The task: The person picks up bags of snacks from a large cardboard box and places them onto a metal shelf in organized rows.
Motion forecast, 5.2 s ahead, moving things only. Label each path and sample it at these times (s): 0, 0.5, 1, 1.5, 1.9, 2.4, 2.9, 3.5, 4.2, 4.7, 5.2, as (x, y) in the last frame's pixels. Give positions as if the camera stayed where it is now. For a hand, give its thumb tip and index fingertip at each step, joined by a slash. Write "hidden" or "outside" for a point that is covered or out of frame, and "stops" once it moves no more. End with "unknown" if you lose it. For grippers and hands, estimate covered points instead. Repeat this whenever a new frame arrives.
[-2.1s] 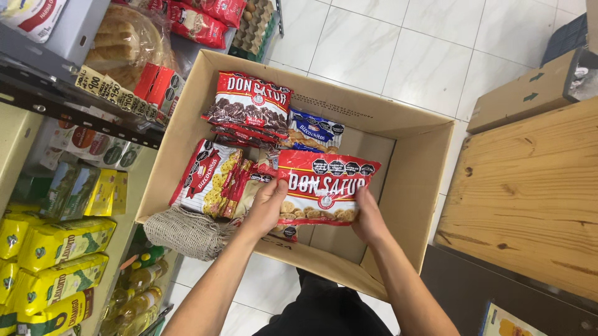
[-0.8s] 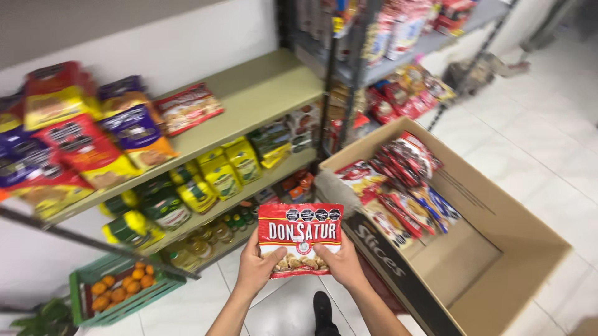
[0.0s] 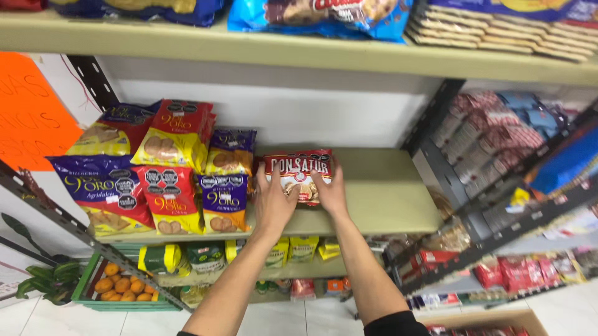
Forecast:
red and white Don Satur biscuit bag: (297, 175) (284, 172) (285, 175) (285, 175) hidden hidden hidden hidden hidden hidden hidden
left hand: (299, 190)/(279, 166) (299, 181)/(284, 164) (313, 207)/(301, 179) outside outside outside outside outside outside outside outside
right hand: (310, 168)/(334, 155) (292, 166)/(299, 155) (319, 188)/(325, 168) outside outside outside outside outside outside outside outside

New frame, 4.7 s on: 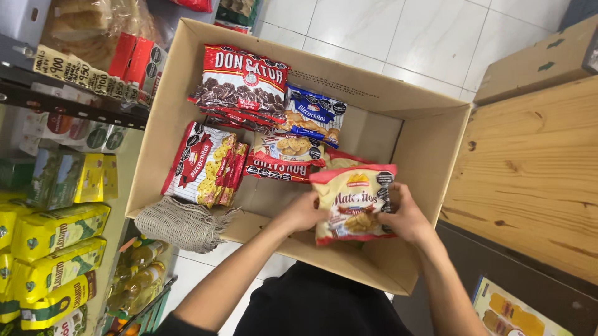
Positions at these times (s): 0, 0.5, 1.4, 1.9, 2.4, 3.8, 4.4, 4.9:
cream Materitos biscuit bag: (353, 203) (357, 189) (365, 169) (365, 169) (365, 169) hidden hidden hidden
cream Materitos biscuit bag: (292, 147) (292, 147) (340, 155) (370, 196) (365, 183) (373, 180) stops
red and white Don Satur biscuit bag: (282, 168) (282, 168) (282, 168) (282, 168) (290, 167) (316, 188) (312, 204) (236, 284)
left hand: (335, 218)/(328, 206) (290, 164)/(292, 151) (331, 187)/(333, 192) (294, 151)/(297, 142) (288, 162)/(293, 143) (273, 180)/(275, 163) (277, 191)/(286, 188) (167, 317)/(182, 293)
right hand: (373, 222)/(383, 191) (363, 211)/(388, 177) (344, 188)/(349, 151) (389, 208)/(388, 193) (382, 198)/(399, 157) (357, 173)/(349, 167) (345, 188)/(337, 178) (236, 278)/(242, 282)

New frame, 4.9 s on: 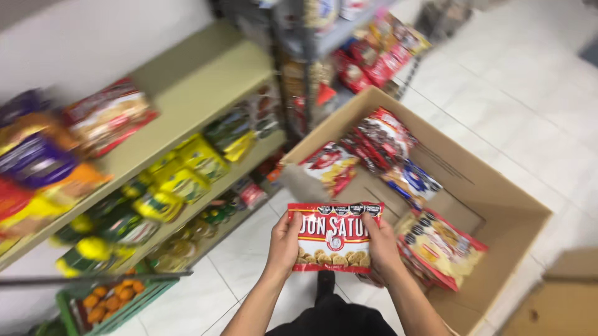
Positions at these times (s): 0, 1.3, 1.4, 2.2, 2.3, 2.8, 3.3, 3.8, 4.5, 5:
red and white Don Satur biscuit bag: (335, 237) (111, 95) (111, 94) (111, 104) stops
red and white striped Bizcochitos bag: (327, 166) (327, 166) (327, 166) (327, 166) (327, 166) (327, 166) (327, 163) (345, 178) (409, 227) (415, 217)
left hand: (303, 213)/(311, 211) (103, 93)/(61, 93) (101, 97)/(57, 90) (98, 104)/(80, 84) (131, 131)/(111, 104) (282, 231)/(285, 217) (327, 178)/(322, 178) (336, 174)/(313, 159) (407, 198)/(393, 201) (405, 188)/(398, 200)
right hand: (359, 215)/(354, 226) (92, 85)/(107, 70) (96, 85)/(112, 75) (96, 84)/(108, 65) (132, 99)/(133, 81) (335, 209)/(331, 214) (345, 160)/(360, 154) (353, 189)/(359, 185) (420, 240)/(419, 241) (449, 204)/(434, 227)

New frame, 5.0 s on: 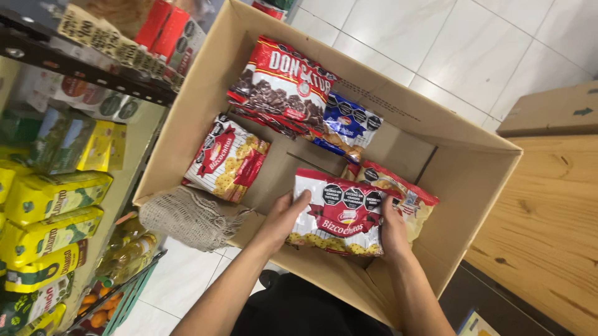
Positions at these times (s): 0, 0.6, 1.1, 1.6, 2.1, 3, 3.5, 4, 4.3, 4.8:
red and white striped Bizcochitos bag: (340, 215) (340, 210) (265, 235) outside outside outside outside outside stops
small purple and orange 9 de Oro bag: outside outside outside outside outside outside outside outside (25, 301) outside
left hand: (315, 188)/(316, 188) (298, 183)/(307, 189) (219, 259)/(216, 232) outside outside outside outside outside outside outside
right hand: (379, 189)/(369, 203) (386, 187)/(374, 193) (300, 234)/(291, 193) outside/(162, 308) outside/(24, 292) outside outside outside (126, 256)/(117, 261) outside

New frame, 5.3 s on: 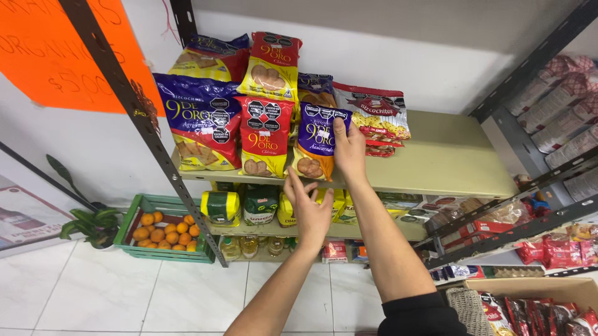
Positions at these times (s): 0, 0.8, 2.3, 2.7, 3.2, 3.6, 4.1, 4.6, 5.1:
small purple and orange 9 de Oro bag: (320, 142) (313, 141) (314, 141) (315, 141) (316, 140) (316, 141) (309, 148) stops
red and white striped Bizcochitos bag: (497, 315) (497, 315) (497, 315) (497, 315) (497, 315) (497, 315) (497, 315) (497, 315) (502, 332)
left hand: (331, 191)/(287, 168) (326, 197)/(306, 167) (302, 191)/(290, 161) (298, 186)/(286, 157) (294, 147)/(280, 111) (295, 151)/(279, 113) (344, 247)/(343, 211) outside (461, 328)/(447, 301)
right hand: (335, 118)/(329, 128) (322, 122)/(331, 111) (307, 152)/(322, 122) (302, 161)/(318, 126) (294, 168)/(313, 128) (293, 172)/(313, 129) (348, 255)/(366, 232) outside outside/(523, 333)

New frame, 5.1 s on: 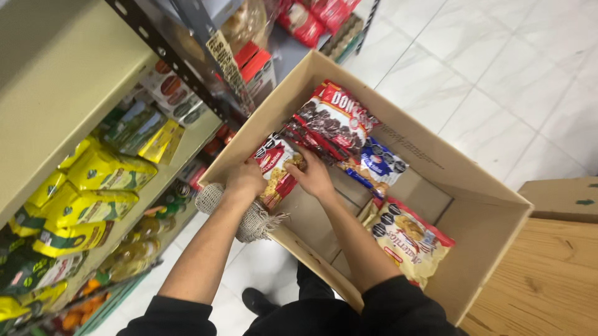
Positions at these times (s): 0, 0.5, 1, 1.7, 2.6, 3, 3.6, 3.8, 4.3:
red and white striped Bizcochitos bag: (277, 166) (282, 174) (319, 185) (317, 188) outside outside outside outside outside
left hand: (267, 180)/(251, 165) (274, 180)/(249, 152) (292, 170)/(284, 180) (290, 171)/(295, 185) outside outside outside outside outside
right hand: (286, 167)/(294, 147) (293, 183)/(300, 169) (346, 180)/(337, 188) (351, 182)/(351, 195) (146, 293)/(156, 297) outside outside outside outside

